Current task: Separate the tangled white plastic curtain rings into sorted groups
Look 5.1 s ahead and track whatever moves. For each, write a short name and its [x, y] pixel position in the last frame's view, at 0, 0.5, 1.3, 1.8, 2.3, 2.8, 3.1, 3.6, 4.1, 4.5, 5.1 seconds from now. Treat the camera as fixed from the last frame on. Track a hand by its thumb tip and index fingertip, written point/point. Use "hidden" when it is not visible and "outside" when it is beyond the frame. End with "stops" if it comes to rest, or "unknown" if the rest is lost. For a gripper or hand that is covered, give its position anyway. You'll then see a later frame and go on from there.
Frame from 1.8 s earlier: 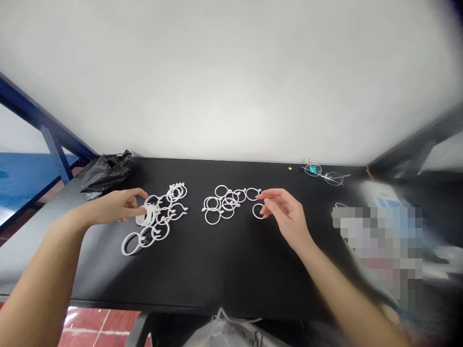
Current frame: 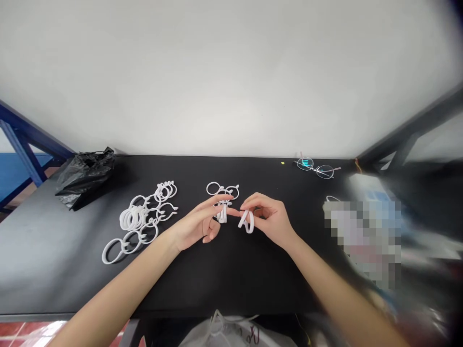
bunch of white curtain rings: [223, 213] [225, 215] [239, 222] [237, 225] [233, 232] [231, 227] [229, 232] [227, 233] [158, 199] [167, 197] hidden
left hand: [225, 206]/[234, 199] [218, 201]/[237, 200] [250, 268]/[252, 258] [250, 265]/[259, 257] [224, 242]/[208, 267] [232, 227]/[232, 210] [227, 228]/[237, 223] [225, 219]/[238, 210] [160, 175]/[167, 175] [153, 194]/[152, 188] [214, 208]/[226, 195]
right hand: [241, 216]/[242, 214] [238, 217]/[240, 209] [229, 240]/[224, 202] [228, 228]/[221, 217] [234, 247]/[232, 224] [228, 237]/[229, 247] [221, 229]/[231, 250] [237, 234]/[235, 261] [247, 202]/[239, 201] [248, 200]/[243, 202] [231, 214]/[225, 200]

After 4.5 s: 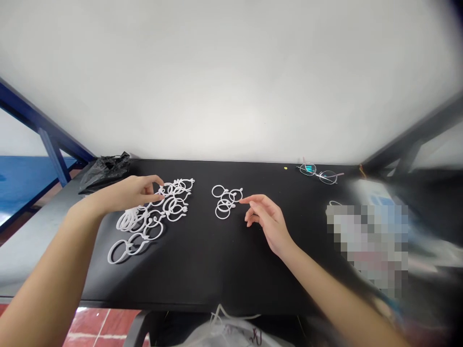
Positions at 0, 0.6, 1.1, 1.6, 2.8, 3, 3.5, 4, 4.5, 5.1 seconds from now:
bunch of white curtain rings: [226, 200] [226, 200] [221, 210] [222, 202] [234, 200] [234, 202] [235, 207] [231, 201] [232, 202] [236, 203]
left hand: [164, 194]/[163, 189] [219, 209]/[230, 197] [210, 214]/[218, 211] [227, 206]/[222, 203] [229, 207]/[226, 208] [232, 207]/[226, 207] [230, 201]/[229, 212] [224, 205]/[225, 208] [222, 202]/[225, 202] [231, 206]/[234, 192]
right hand: [250, 201]/[246, 203] [234, 215]/[229, 202] [252, 214]/[251, 215] [242, 204]/[249, 205] [236, 210]/[239, 211] [234, 215]/[237, 215] [235, 215]/[239, 215] [236, 210]/[242, 214] [237, 209]/[243, 214] [236, 210]/[238, 212]

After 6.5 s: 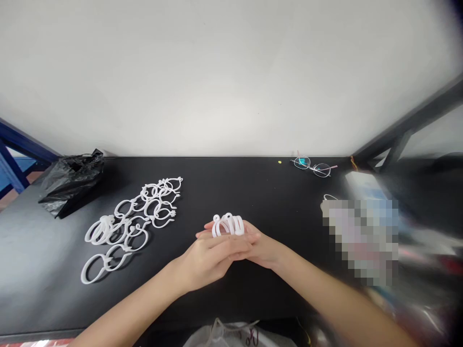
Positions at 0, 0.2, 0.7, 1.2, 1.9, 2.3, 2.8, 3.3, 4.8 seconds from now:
bunch of white curtain rings: [229, 226] [234, 229] [232, 235] [225, 232] [220, 238] [214, 216] [229, 222] [223, 216] [222, 246]
left hand: [233, 245]/[256, 249] [238, 256]/[261, 258] [241, 257]/[258, 260] [238, 233]/[242, 235] [228, 218]/[234, 210] [225, 233]/[231, 234] [231, 244]/[240, 252] [231, 229]/[222, 207] [217, 247]/[217, 275]
right hand: [224, 260]/[206, 231] [255, 289]/[210, 221] [237, 243]/[217, 220] [231, 209]/[222, 207] [249, 223]/[248, 229] [242, 211]/[231, 209] [225, 206]/[217, 217] [221, 200]/[218, 213] [232, 258]/[225, 257]

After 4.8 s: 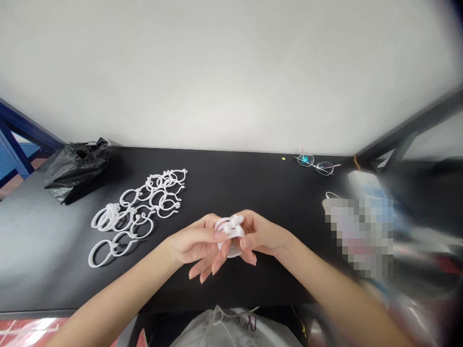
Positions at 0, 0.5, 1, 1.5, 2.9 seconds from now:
bunch of white curtain rings: [230, 234] [233, 238] [230, 238] [236, 253] hidden
pile of white curtain rings: [138, 211] [138, 211] [138, 211] [138, 211] [154, 202]
left hand: [226, 234]/[226, 260] [232, 248]/[232, 271] [230, 231]/[234, 252] [231, 251]/[231, 279] [159, 213]/[156, 176]
right hand: [241, 246]/[232, 245] [250, 229]/[239, 250] [242, 233]/[232, 247] [247, 206]/[245, 251] [156, 213]/[163, 171]

